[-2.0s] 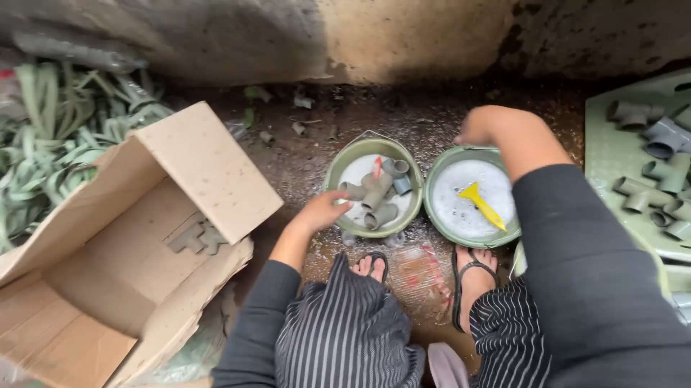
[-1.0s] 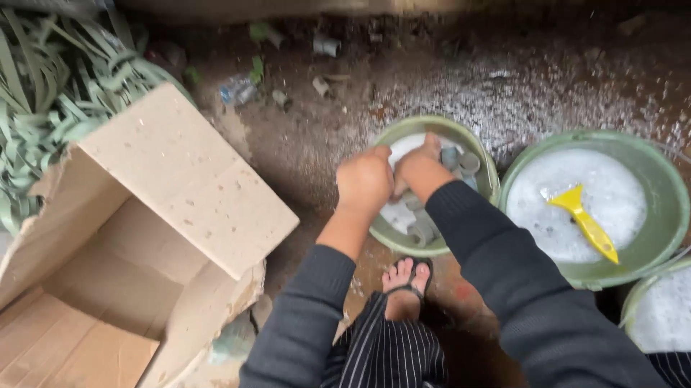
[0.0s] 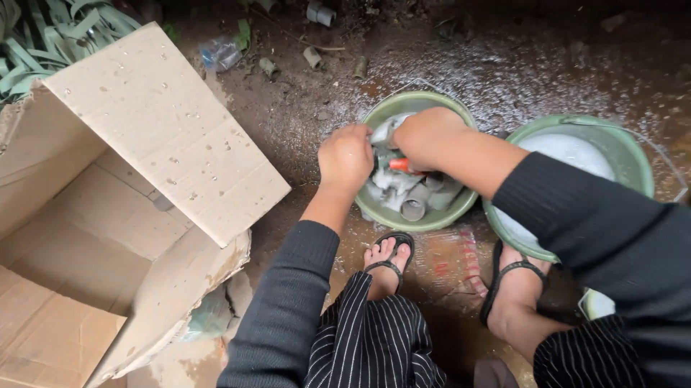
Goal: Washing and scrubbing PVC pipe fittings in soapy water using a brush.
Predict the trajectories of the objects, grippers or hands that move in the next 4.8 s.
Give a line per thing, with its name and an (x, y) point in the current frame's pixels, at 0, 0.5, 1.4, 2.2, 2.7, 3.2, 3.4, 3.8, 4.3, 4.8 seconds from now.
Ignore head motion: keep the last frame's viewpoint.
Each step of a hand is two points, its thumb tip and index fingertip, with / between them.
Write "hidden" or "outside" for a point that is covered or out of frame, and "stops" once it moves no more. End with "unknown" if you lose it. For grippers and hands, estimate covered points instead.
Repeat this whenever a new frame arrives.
orange-handled flat brush: (401, 165) (515, 158) (418, 182) stops
bunch of dirty grey-green PVC fittings: hidden hidden (391, 151) (369, 164) (364, 167) (357, 155) (362, 153) (365, 158) (404, 184) (403, 184)
blue-grey PVC fitting: (445, 149) (445, 149) (442, 139) (433, 193) (433, 195) (431, 192) (423, 200) (471, 216) (466, 211) (450, 210)
left hand: (364, 141)/(367, 136) (426, 171)/(416, 141) (384, 157)/(368, 138) (371, 170)/(355, 153) (370, 177)/(356, 158) (352, 157)/(342, 145) (359, 158)/(347, 146) (361, 148)/(350, 139) (400, 163)/(393, 164) (430, 157)/(406, 146)
right hand: (413, 167)/(411, 151) (551, 179)/(519, 139) (437, 167)/(435, 167) (420, 168)/(433, 173) (420, 169)/(432, 171) (419, 170)/(420, 175) (412, 182)/(413, 185) (446, 188)/(438, 179) (442, 175)/(442, 166) (447, 178)/(452, 180)

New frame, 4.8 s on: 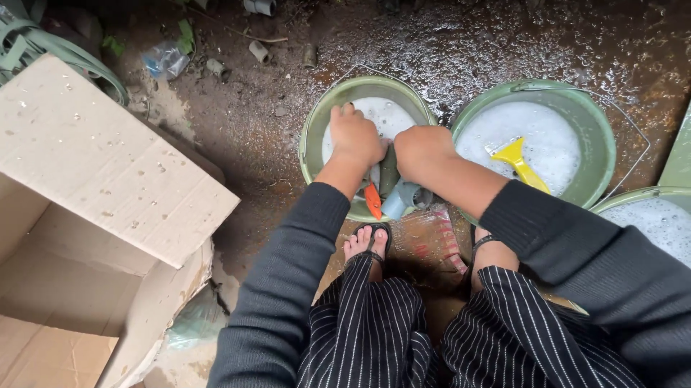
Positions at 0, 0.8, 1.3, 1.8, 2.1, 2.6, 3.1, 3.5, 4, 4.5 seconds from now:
wooden brush with red tip: hidden (443, 114) (460, 112) (435, 128) (432, 133) (427, 141) (426, 142) (423, 141) (435, 124) (454, 105)
green PVC tee fitting: hidden (371, 117) (316, 95) (269, 83) (262, 84) (261, 80) (220, 71) (289, 101) (275, 84) (338, 91)
blue-grey PVC fitting: (405, 197) (402, 142) stops
left hand: (387, 141)/(363, 132) (382, 137)/(356, 116) (303, 104)/(307, 110) (275, 97)/(273, 90) (266, 93)/(256, 86) (270, 94)/(241, 82) (252, 93)/(198, 84) (298, 114)/(274, 91) (261, 102)/(257, 76) (312, 112)/(326, 75)
right hand: (407, 160)/(413, 161) (459, 106)/(463, 111) (473, 102)/(471, 102) (445, 122)/(444, 121) (441, 129)/(440, 125) (437, 140)/(436, 135) (436, 143)/(430, 135) (433, 141)/(426, 135) (443, 116)/(441, 114) (464, 102)/(455, 98)

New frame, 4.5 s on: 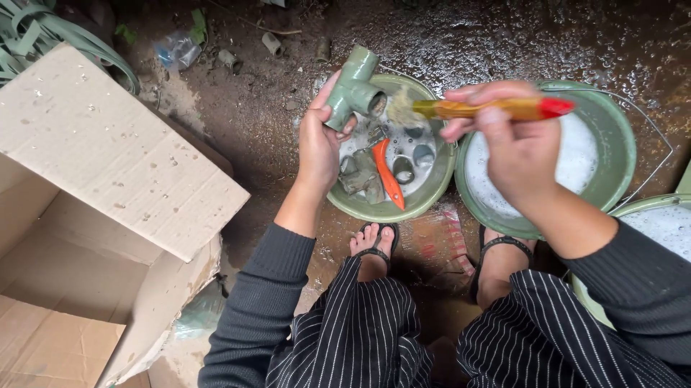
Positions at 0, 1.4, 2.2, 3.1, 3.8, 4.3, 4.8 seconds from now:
wooden brush with red tip: (475, 109) (427, 97) (431, 69) (418, 78) (403, 102) (412, 106) (439, 21)
green PVC tee fitting: (353, 89) (371, 65) (353, 43) (349, 47) (347, 69) (356, 71) (387, 2)
left hand: (326, 110)/(342, 73) (345, 78)/(359, 51) (330, 62)/(337, 25) (325, 67)/(332, 30) (336, 66)/(349, 84) (348, 59)/(365, 75) outside/(365, 17)
right hand: (485, 106)/(476, 102) (417, 107)/(410, 90) (445, 68)/(434, 63) (455, 62)/(423, 70) (428, 106)/(408, 106) (420, 114)/(406, 98) (463, 39)/(449, 31)

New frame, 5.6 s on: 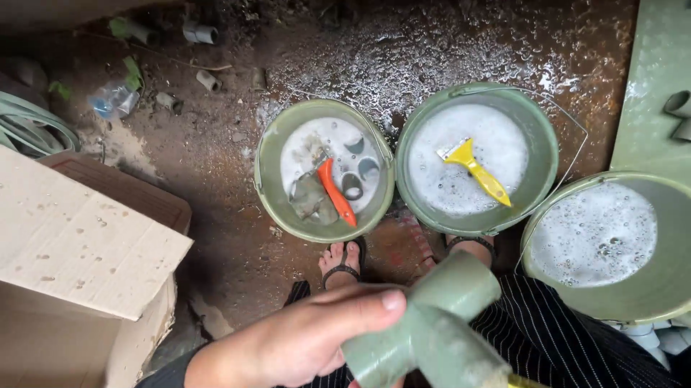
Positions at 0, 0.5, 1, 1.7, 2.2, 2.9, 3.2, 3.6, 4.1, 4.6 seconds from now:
wooden brush with red tip: (482, 192) (561, 331) (477, 98) (472, 89) (388, 141) (373, 156) (366, 144) (369, 153) (363, 138) (404, 95)
green PVC tee fitting: (426, 327) (407, 248) (351, 78) (312, 75) (322, 104) (321, 120) (315, 118) (310, 115) (300, 107) (267, 105)
left hand: (398, 305)/(418, 334) (374, 233)/(375, 299) (349, 106)/(326, 75) (284, 83)/(316, 88) (301, 102)/(333, 113) (296, 108)/(313, 120) (292, 111)/(322, 123) (286, 104)/(310, 129) (276, 100)/(306, 111) (238, 98)/(270, 112)

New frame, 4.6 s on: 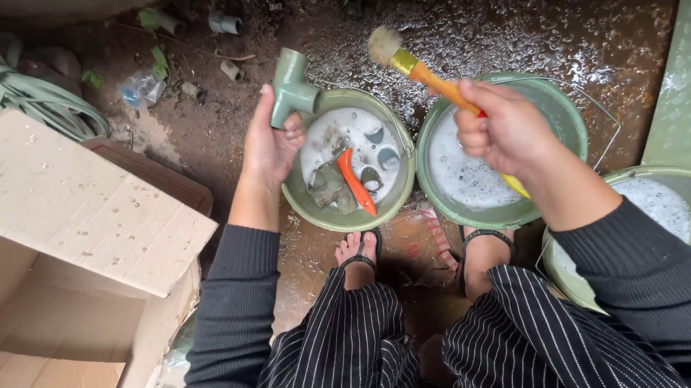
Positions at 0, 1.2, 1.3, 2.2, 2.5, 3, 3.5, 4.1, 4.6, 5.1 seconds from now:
wooden brush with red tip: (428, 77) (352, 125) (341, 138) (362, 143) (381, 143) (345, 161) (348, 163) (406, 152) (356, 187) (349, 172)
green PVC tee fitting: (290, 88) (270, 124) (280, 124) (291, 124) (297, 130) (293, 127) (327, 149) (314, 153) (337, 171) (341, 155)
left hand: (263, 81)/(293, 96) (242, 125)/(268, 142) (254, 124)/(280, 141) (266, 123)/(305, 126) (271, 130)/(309, 130) (273, 134)/(298, 132) (307, 151)/(333, 164) (321, 168)/(315, 141) (328, 184)/(334, 161) (340, 179)/(336, 149)
right hand: (466, 81)/(442, 83) (374, 139)/(365, 131) (368, 153)/(355, 136) (391, 144)/(379, 143) (392, 168)/(396, 172) (378, 182)/(362, 163) (376, 176)/(362, 163) (430, 161)/(413, 152) (371, 199)/(372, 203) (378, 203)/(366, 187)

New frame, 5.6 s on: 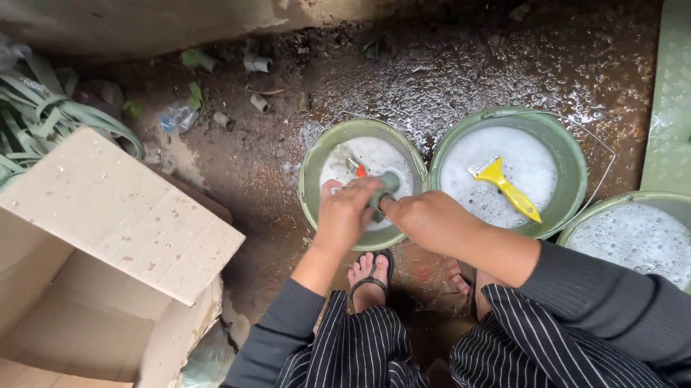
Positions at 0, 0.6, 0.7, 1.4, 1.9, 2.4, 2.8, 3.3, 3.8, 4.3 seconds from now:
orange-handled flat brush: (360, 170) (360, 170) (360, 170) (360, 170) (360, 170) (360, 170) (357, 169) (373, 193) (373, 217) (392, 176)
wooden brush with red tip: (383, 175) (396, 163) (389, 184) (384, 189) (370, 184) (389, 160) (389, 162) (390, 166) (391, 170) hidden
green PVC tee fitting: (382, 193) (319, 175) (327, 172) (323, 172) (327, 169) (307, 175) (314, 184) (340, 185) (344, 171) (344, 179)
left hand: (370, 212)/(379, 185) (306, 174)/(324, 178) (316, 168)/(334, 172) (308, 170)/(324, 170) (309, 172)/(330, 171) (299, 167)/(288, 157) (297, 174)/(302, 165) (326, 178)/(353, 161) (325, 173)/(336, 165) (340, 178)/(329, 160)
right hand: (396, 218)/(392, 211) (415, 176)/(407, 160) (407, 201)/(390, 188) (404, 206)/(393, 195) (403, 205)/(386, 187) (376, 199)/(366, 187) (391, 174)/(374, 160) (359, 190)/(351, 185) (358, 214)/(360, 217) (358, 179)/(351, 165)

